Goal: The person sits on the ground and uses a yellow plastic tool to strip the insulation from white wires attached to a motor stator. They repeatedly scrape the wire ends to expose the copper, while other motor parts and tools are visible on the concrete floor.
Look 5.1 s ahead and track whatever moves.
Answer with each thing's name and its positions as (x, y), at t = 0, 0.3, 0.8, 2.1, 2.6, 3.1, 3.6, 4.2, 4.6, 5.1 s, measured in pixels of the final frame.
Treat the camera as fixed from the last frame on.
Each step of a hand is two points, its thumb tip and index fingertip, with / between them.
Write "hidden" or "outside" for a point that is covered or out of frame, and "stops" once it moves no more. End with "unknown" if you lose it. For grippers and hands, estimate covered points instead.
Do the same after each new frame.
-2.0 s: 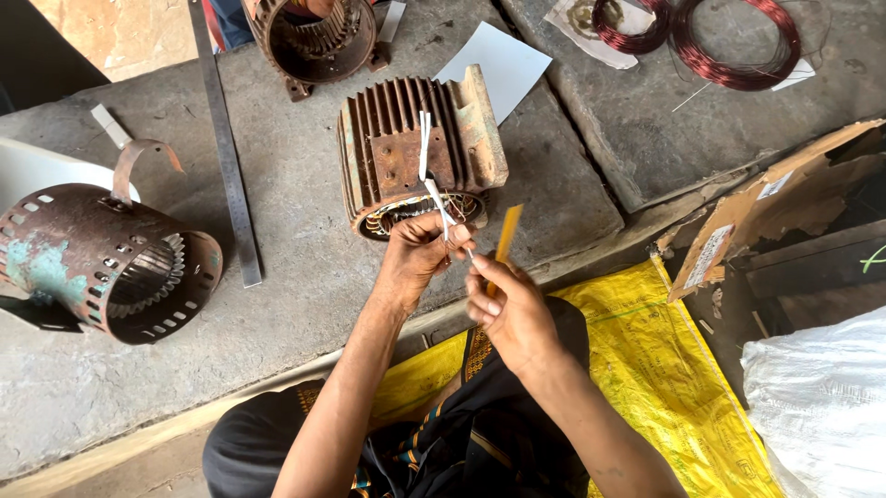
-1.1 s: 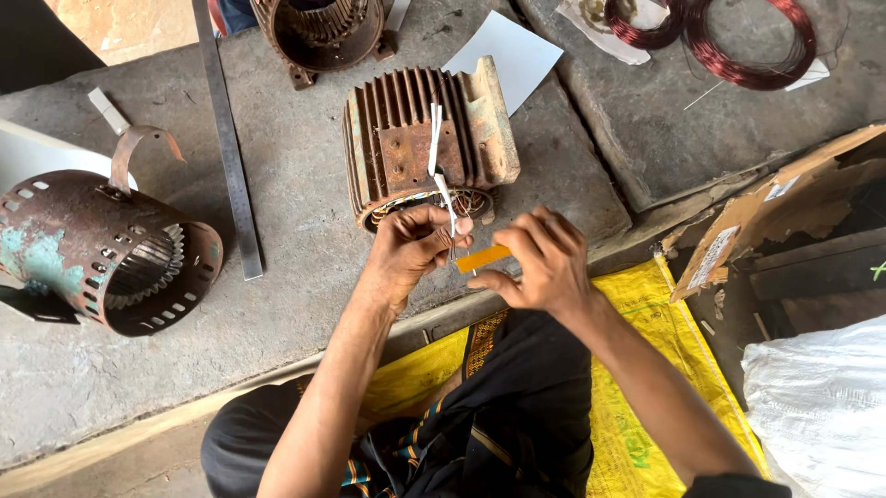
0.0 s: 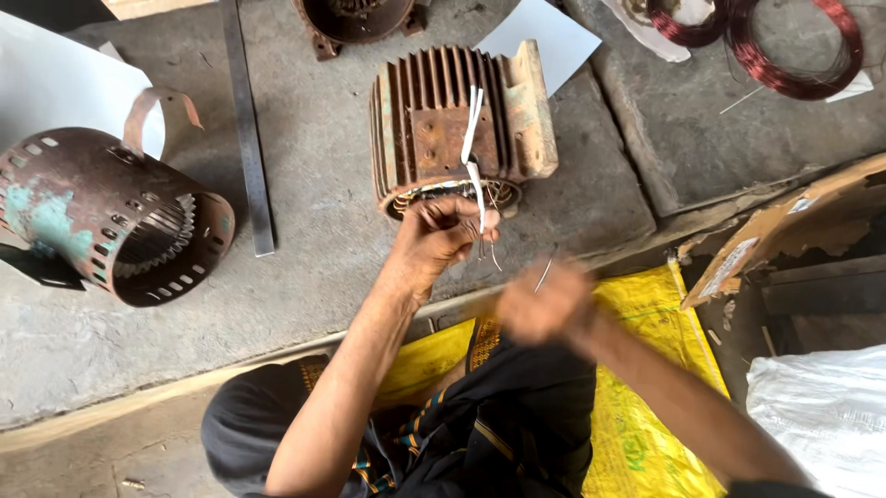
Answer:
flat yellow scraping tool: (511, 308) (532, 375) (543, 219) hidden hidden hidden (487, 196) (498, 239) (506, 272) (559, 280)
white-sleeved stator lead wires: (480, 210) (476, 206) (477, 210) (473, 208) (475, 199) (473, 199) (475, 202) (475, 219) (472, 217) (433, 181)
left hand: (494, 222)/(492, 220) (487, 245)/(492, 242) (473, 265)/(477, 256) (477, 260)/(483, 271) (473, 255)/(480, 269) (473, 258)/(480, 268) (474, 261)/(479, 272) (479, 266)/(483, 278) (472, 269)/(468, 268) (417, 246)/(408, 230)
right hand: (505, 290)/(531, 309) (528, 366)/(546, 357) (536, 243)/(526, 231) (510, 220)/(493, 223) (511, 221)/(492, 216) (511, 223)/(492, 214) (513, 223)/(493, 216) (513, 243)/(496, 234) (532, 273)/(528, 266) (561, 281)/(564, 271)

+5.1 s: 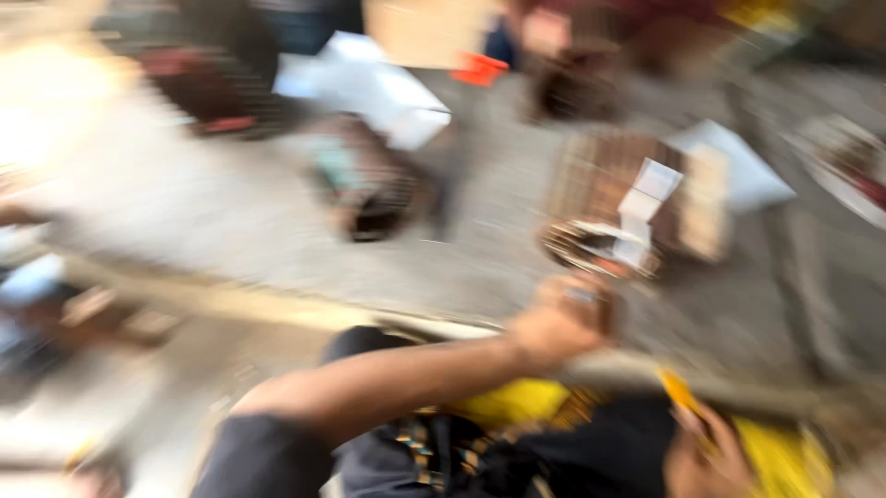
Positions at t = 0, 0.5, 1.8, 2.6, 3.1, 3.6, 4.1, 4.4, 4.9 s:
flat yellow scraping tool: (687, 407) hidden hidden (667, 314) (663, 286) hidden hidden hidden hidden
white-sleeved stator lead wires: (630, 252) (657, 258) (650, 290) (654, 285) (656, 283) (658, 292) (659, 296) (660, 287) (661, 287)
left hand: (587, 295)/(590, 278) (654, 318)/(653, 311) (628, 326)/(641, 339) (634, 324)/(646, 333) (638, 330)/(643, 337) (638, 333)/(640, 338) (642, 334)/(642, 338) (641, 331)/(646, 331) (639, 326)/(643, 328)

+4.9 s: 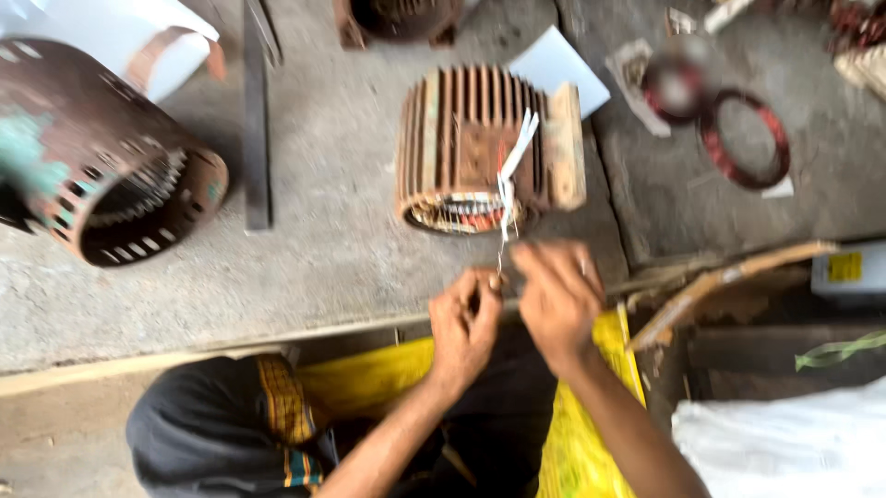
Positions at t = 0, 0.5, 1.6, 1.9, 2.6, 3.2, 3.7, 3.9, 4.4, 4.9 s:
flat yellow scraping tool: hidden hidden (512, 233) (529, 267) (564, 334) (570, 335) (506, 243) (482, 259) (473, 256) (537, 263)
left hand: (494, 281)/(498, 278) (496, 284)/(501, 285) (493, 289)/(497, 287) (493, 285)/(497, 285) (470, 267)/(482, 240) (499, 283)/(509, 278) (488, 279)/(498, 272) (486, 278)/(497, 276) (480, 274)/(492, 273) (491, 285)/(501, 274)
right hand: (537, 263)/(520, 253) (538, 258)/(521, 247) (539, 258)/(522, 242) (539, 254)/(526, 237) (574, 343)/(579, 332) (578, 346)/(584, 334) (535, 256)/(525, 238) (529, 262)/(512, 250) (525, 255)/(507, 244) (559, 269)/(562, 261)

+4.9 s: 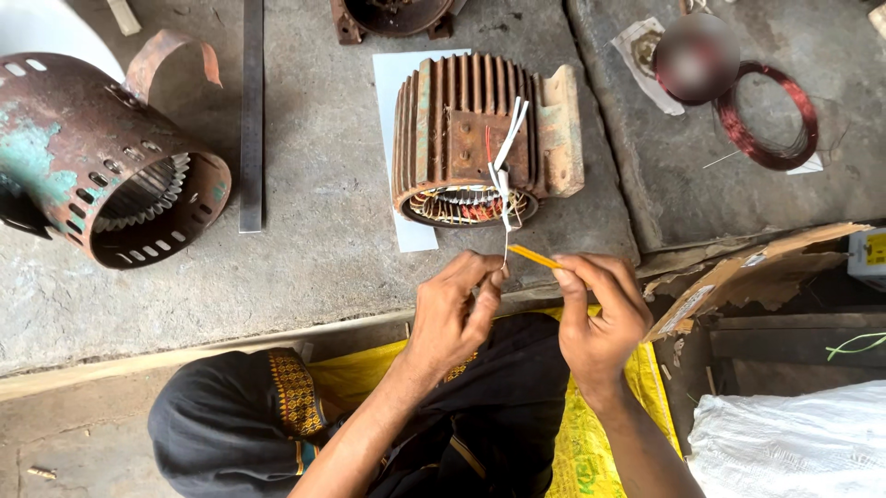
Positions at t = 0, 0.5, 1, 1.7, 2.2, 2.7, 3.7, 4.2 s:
flat yellow scraping tool: (537, 259) (494, 283) (482, 286) (563, 262) (575, 291) (505, 242) hidden hidden
left hand: (491, 281)/(501, 270) (491, 287)/(503, 279) (491, 288)/(497, 278) (484, 282)/(493, 274) (493, 277)/(500, 263) (496, 277)/(506, 289) (491, 275)/(486, 302) (489, 276)/(486, 299)
right hand: (560, 264)/(562, 255) (534, 278)/(516, 266) (536, 285)/(512, 267) (571, 271)/(576, 263) (575, 306)/(583, 276) (530, 247)/(526, 235) (535, 247)/(518, 238) (531, 254)/(513, 242)

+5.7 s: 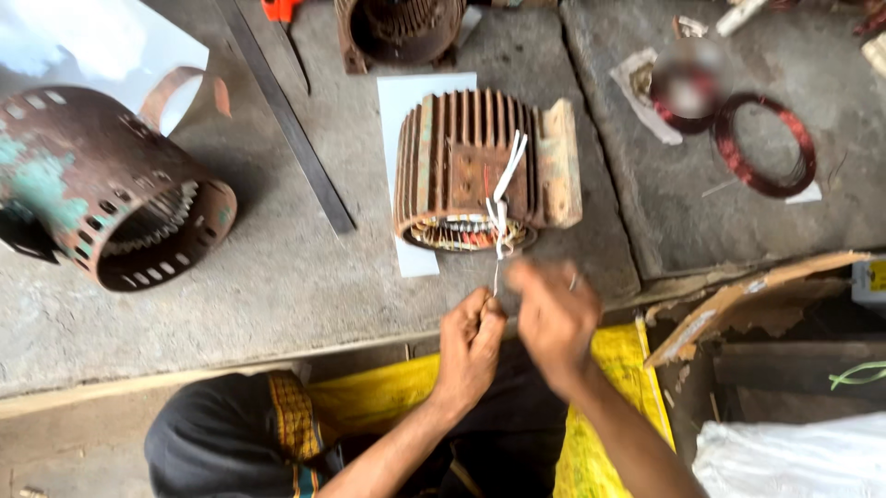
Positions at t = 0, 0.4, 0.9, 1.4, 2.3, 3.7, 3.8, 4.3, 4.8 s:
flat yellow scraping tool: hidden (486, 302) (493, 291) (595, 327) (576, 324) (470, 265) (472, 259) (483, 229) (478, 221)
white-sleeved stator lead wires: (500, 252) (495, 250) (494, 242) (493, 222) (491, 235) (495, 225) (494, 229) (494, 222) (493, 214)
left hand: (498, 300)/(490, 323) (494, 300)/(489, 323) (492, 293)/(486, 320) (468, 276)/(459, 251) (486, 277)/(493, 276) (482, 271)/(491, 264) stops
right hand: (531, 273)/(515, 266) (522, 288)/(510, 282) (530, 291)/(516, 275) (603, 339)/(602, 325) (586, 336)/(582, 323) (525, 257)/(507, 249) (530, 248)/(510, 240) (525, 244)/(509, 234) (522, 241)/(505, 231)

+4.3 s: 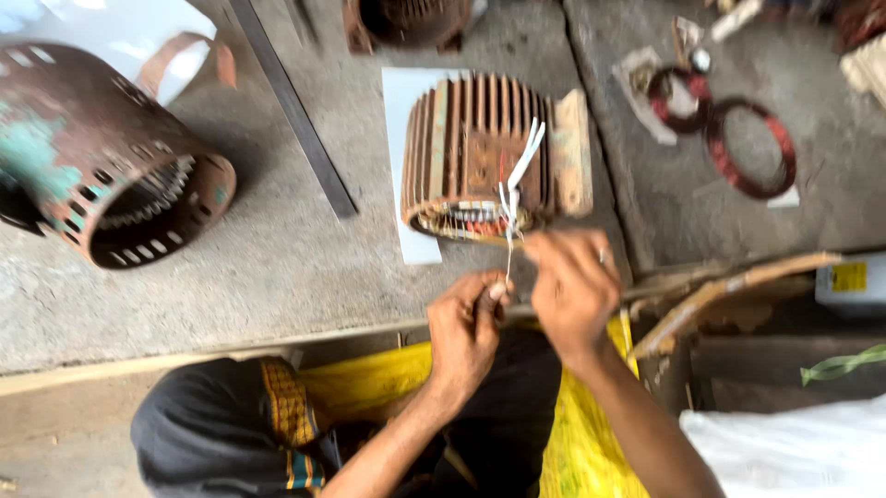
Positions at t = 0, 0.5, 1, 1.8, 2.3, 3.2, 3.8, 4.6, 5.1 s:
flat yellow scraping tool: (504, 242) (500, 234) (498, 229) (487, 255) (584, 288) (584, 310) (493, 255) (476, 255) hidden
white-sleeved stator lead wires: (511, 235) (510, 227) (509, 221) (509, 228) (509, 234) (491, 240) (493, 235) stops
left hand: (497, 280)/(505, 278) (496, 279)/(504, 276) (491, 278)/(502, 272) (491, 274)/(498, 265) (487, 290)/(480, 266) (486, 288)/(488, 279) (480, 285)/(483, 279) stops
right hand: (544, 259)/(531, 248) (542, 256)/(529, 245) (539, 253)/(524, 244) (539, 267)/(521, 254) (583, 321)/(592, 288) (590, 343)/(579, 325) (522, 259)/(524, 251) (508, 277)/(498, 264) (518, 266)/(506, 259)

